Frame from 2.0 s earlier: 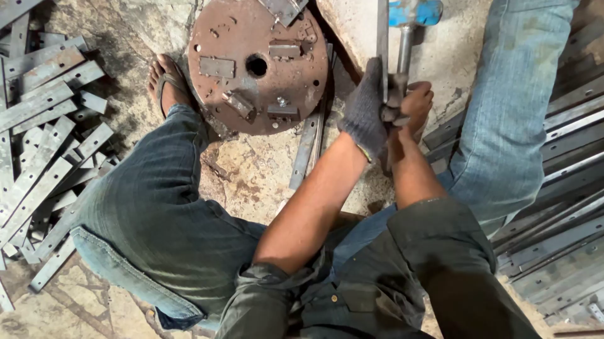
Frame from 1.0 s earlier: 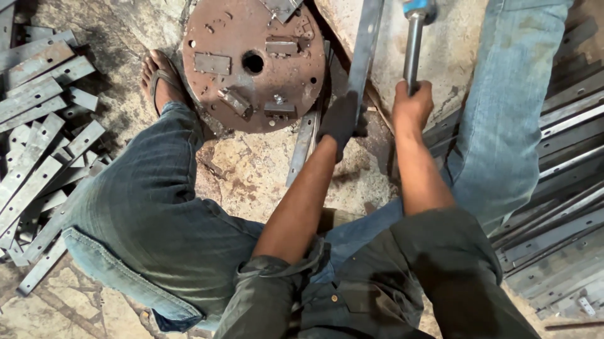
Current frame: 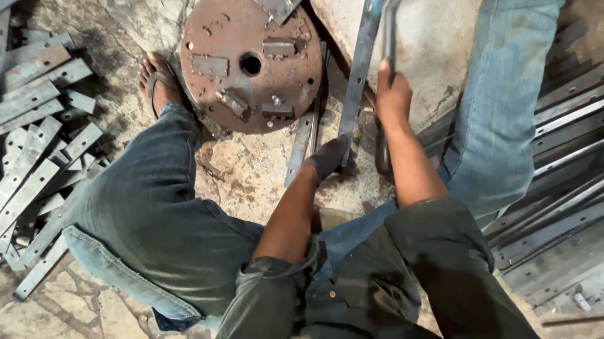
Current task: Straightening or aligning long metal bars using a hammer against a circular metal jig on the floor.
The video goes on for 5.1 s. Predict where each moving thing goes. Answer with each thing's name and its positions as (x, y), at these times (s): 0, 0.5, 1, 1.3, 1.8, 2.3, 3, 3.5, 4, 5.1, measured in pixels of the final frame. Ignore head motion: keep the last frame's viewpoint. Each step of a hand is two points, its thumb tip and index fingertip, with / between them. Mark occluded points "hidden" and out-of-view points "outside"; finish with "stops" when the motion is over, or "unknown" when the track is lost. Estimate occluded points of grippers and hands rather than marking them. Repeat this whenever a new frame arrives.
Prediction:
blue-headed hammer: (389, 52) (402, 58) (395, 52) (396, 54) (414, 42) (387, 42) (410, 54) (410, 56) (413, 58) (415, 65)
long flat metal bar with holes: (359, 71) (363, 46) (374, 35) (374, 39) (355, 52) (354, 57) (367, 36) (375, 34) (364, 41) (369, 49)
left hand: (346, 135)/(353, 150) (349, 84)/(368, 105) (365, 50)/(384, 77) (369, 54)/(386, 82) (343, 108)/(352, 123) (345, 132)/(348, 149) (357, 70)/(375, 97) (369, 49)/(399, 79) (345, 56)/(402, 69) (369, 81)/(391, 97)
right hand: (384, 63)/(387, 78) (393, 69)/(393, 86) (382, 84)/(387, 80) (386, 75)/(381, 80) (403, 61)/(392, 75) (379, 61)/(380, 63) (401, 66)/(386, 88) (405, 66)/(373, 74) (404, 67)/(378, 79) (375, 86)/(391, 94)

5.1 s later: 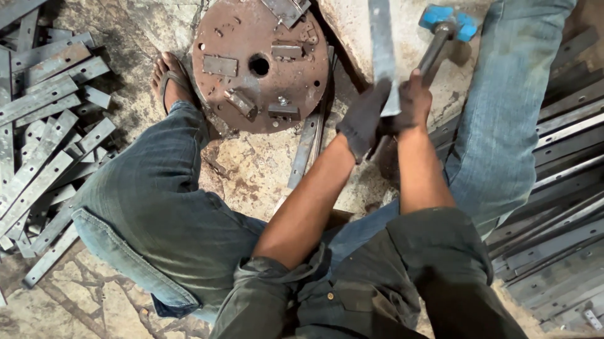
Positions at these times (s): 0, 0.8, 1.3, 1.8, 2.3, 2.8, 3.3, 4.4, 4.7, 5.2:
blue-headed hammer: (428, 64) (383, 58) (405, 64) (406, 58) (408, 61) (409, 45) (398, 55) (417, 64) stops
long flat metal bar with holes: (382, 45) (361, 85) (366, 64) (380, 35) (373, 49) (365, 64) (367, 64) (384, 37) (383, 37) (392, 34)
left hand: (381, 77)/(402, 94) (352, 141)/(357, 157) (356, 116)/(367, 137) (367, 52)/(384, 78) (359, 88)/(373, 105) (352, 130)/(351, 150) (353, 127)/(348, 147) (372, 58)/(391, 85) (369, 61)/(394, 85) (381, 51)/(416, 60)
right hand: (388, 85)/(403, 93) (375, 79)/(387, 84) (392, 81)/(401, 91) (409, 77)/(388, 80) (395, 78)/(400, 87) (393, 59)/(403, 61) (387, 72)/(395, 82) (405, 76)/(391, 86) (399, 75)/(387, 84) (410, 88)/(423, 71)

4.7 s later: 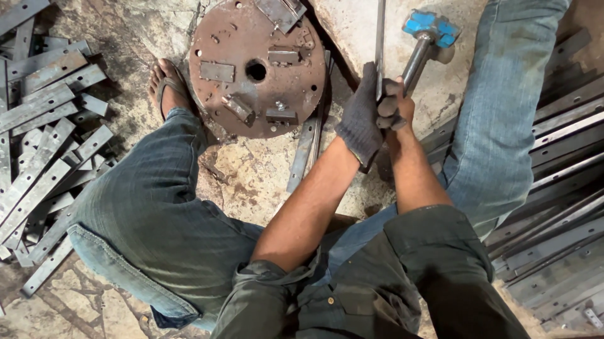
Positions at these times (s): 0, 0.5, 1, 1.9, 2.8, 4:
blue-headed hammer: (413, 68) (417, 66) (416, 66) (410, 70) (412, 68) (401, 72)
long flat metal bar with holes: (380, 42) (389, 39) (392, 45) (388, 44) (394, 44) (368, 96)
left hand: (367, 65)/(392, 90) (378, 56)/(414, 65) (368, 55)/(409, 58) (377, 72)/(406, 99) (381, 70)/(404, 83) (349, 165)/(355, 179)
right hand: (397, 79)/(385, 88) (408, 92)/(421, 75) (401, 72)/(403, 70) (389, 87)/(383, 96) (400, 85)/(387, 92) (389, 95)/(404, 95)

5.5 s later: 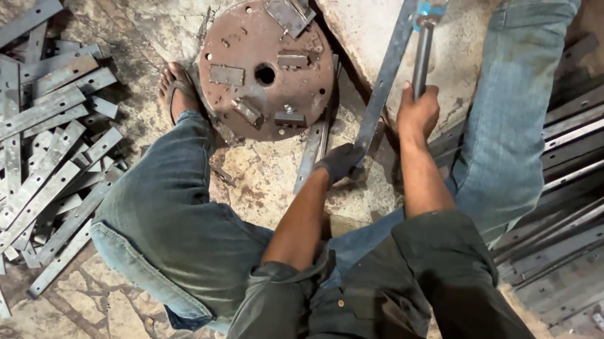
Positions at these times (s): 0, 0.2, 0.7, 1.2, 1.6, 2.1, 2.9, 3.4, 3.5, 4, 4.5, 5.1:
blue-headed hammer: (422, 61) (438, 63) (424, 63) (425, 59) (423, 62) (419, 57) (407, 53) (418, 61) (417, 58) (420, 71) (414, 64) (414, 64)
long flat metal bar with holes: (387, 73) (388, 61) (400, 51) (419, 44) (389, 48) (370, 67) (373, 67) (366, 60) (364, 61) (388, 47) (154, 60) hidden
left hand: (363, 149)/(363, 157) (366, 130)/(366, 132) (387, 94)/(397, 102) (409, 83)/(424, 89) (369, 98)/(378, 110) (362, 130)/(358, 154) (356, 146)/(355, 152) (343, 125)/(365, 156) (340, 123)/(367, 154) (347, 146)/(351, 164) (341, 162)/(339, 165) (337, 153)/(333, 156)
right hand: (408, 85)/(420, 92) (420, 87)/(432, 96) (408, 95)/(427, 92) (406, 87)/(411, 87) (408, 90)/(423, 88) (410, 78)/(409, 88) (405, 57)/(400, 72) (406, 85)/(421, 86) (403, 87)/(418, 83) (387, 107)/(392, 109) (228, 120)/(240, 101) (314, 143)/(317, 124)

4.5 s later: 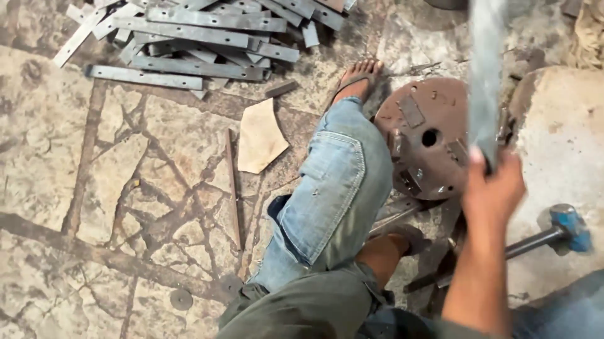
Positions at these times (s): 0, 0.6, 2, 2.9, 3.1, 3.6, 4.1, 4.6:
left hand: (430, 242)/(418, 239) (434, 234)/(421, 229) (483, 246)/(462, 229) (470, 242)/(450, 226) (471, 243)/(451, 227) (472, 245)/(453, 227) (471, 242)/(450, 227) (473, 238)/(454, 222)
right hand: (469, 154)/(488, 152) (465, 222)/(478, 212) outside outside outside outside outside outside

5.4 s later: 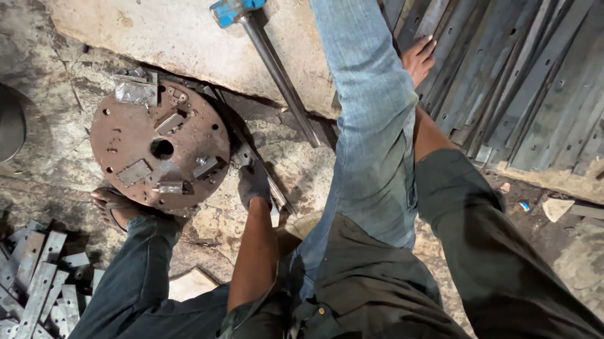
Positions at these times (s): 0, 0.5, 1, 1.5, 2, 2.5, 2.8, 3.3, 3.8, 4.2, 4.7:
long flat metal bar with holes: (431, 19) (437, 19) (435, 25) (447, 43) (448, 29) (498, 39) (471, 46) stops
right hand: (393, 45)/(431, 34) (395, 34)/(437, 17) (408, 33)/(436, 13) (416, 44)/(440, 27) (422, 55)/(449, 31) (479, 54)/(517, 25) (407, 41)/(437, 20) (359, 45)/(392, 17) (369, 57)/(397, 40) (384, 44)/(404, 50) (384, 54)/(400, 53)

